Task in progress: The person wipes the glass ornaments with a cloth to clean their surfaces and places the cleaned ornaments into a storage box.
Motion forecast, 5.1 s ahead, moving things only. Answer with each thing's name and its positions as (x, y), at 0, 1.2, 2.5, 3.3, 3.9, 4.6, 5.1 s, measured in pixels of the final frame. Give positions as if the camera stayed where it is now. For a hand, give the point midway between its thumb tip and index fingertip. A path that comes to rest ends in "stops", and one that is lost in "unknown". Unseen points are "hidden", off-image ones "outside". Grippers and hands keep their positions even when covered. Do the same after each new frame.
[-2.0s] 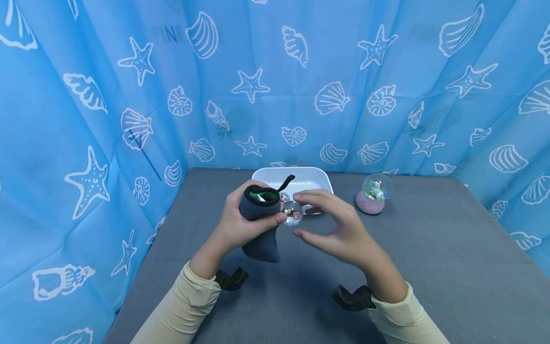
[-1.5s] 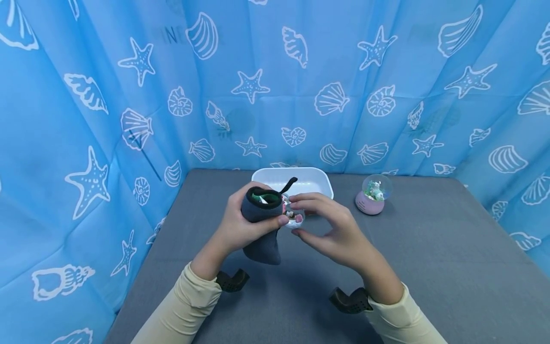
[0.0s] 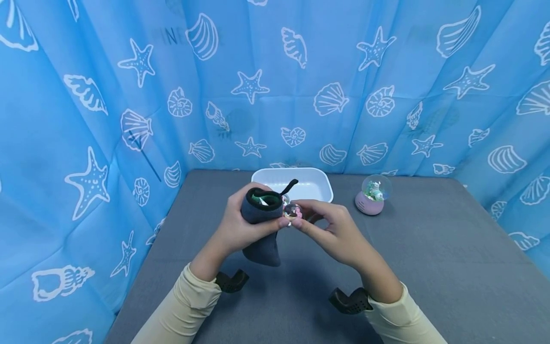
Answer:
dark gray rolled cloth: (261, 226) (260, 225) (254, 224) (250, 239) stops
small pink-based snow globe: (291, 212) (290, 212) (314, 199) (303, 191) (299, 197) stops
left hand: (286, 209) (284, 205) (275, 203) (267, 219) stops
right hand: (298, 214) (298, 216) (323, 197) (307, 189) (302, 195) (303, 196) (307, 193)

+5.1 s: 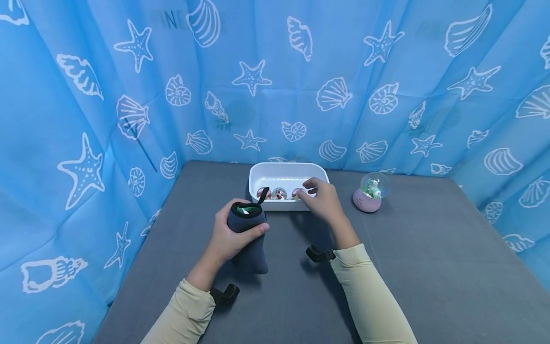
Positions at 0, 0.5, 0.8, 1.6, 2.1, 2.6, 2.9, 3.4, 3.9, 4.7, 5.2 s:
large snow globe with pink base: (371, 192) (371, 192) (371, 192) (371, 192) (371, 192) (371, 191) (371, 191) (370, 192) (370, 174) (343, 162) (309, 182)
right hand: (307, 189) (337, 171) (361, 169) (386, 184) (381, 190) (375, 195) (374, 196) (372, 196) (372, 180) (350, 170) (320, 187)

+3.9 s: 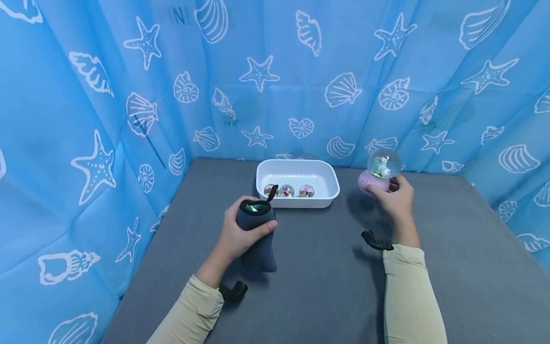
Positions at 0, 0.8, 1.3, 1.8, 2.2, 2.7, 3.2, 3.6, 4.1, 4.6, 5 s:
dark gray rolled cloth: (257, 234) (254, 231) (252, 229) (250, 227) (250, 228) (245, 228) (247, 228) (251, 229) (245, 227) (253, 232) (256, 232)
large snow globe with pink base: (380, 172) (354, 159) (319, 179) (293, 197) (284, 202) (273, 206) (273, 208) (278, 211) (272, 208) (276, 207) (281, 205)
left hand: (273, 213) (270, 210) (265, 206) (263, 204) (263, 205) (258, 204) (260, 204) (265, 206) (257, 203) (253, 201) (252, 208)
right hand: (381, 177) (359, 168) (329, 185) (304, 200) (294, 205) (284, 207) (286, 203) (290, 199) (290, 207) (295, 205) (300, 203)

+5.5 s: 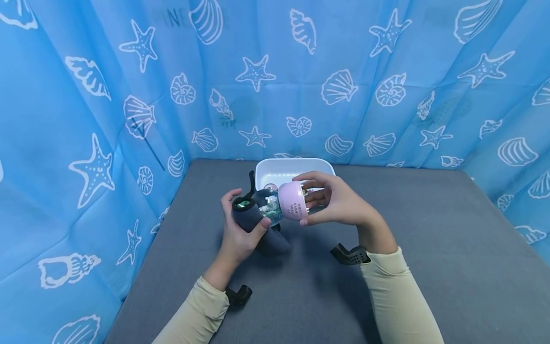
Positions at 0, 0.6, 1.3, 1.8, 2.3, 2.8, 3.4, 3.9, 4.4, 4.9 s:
left hand: (260, 203) (257, 208) (265, 213) (263, 212) (268, 209) (265, 206) (272, 206) (264, 202) stops
right hand: (303, 202) (302, 202) (301, 199) (297, 199) (300, 201) (297, 197) (301, 194) (293, 203) stops

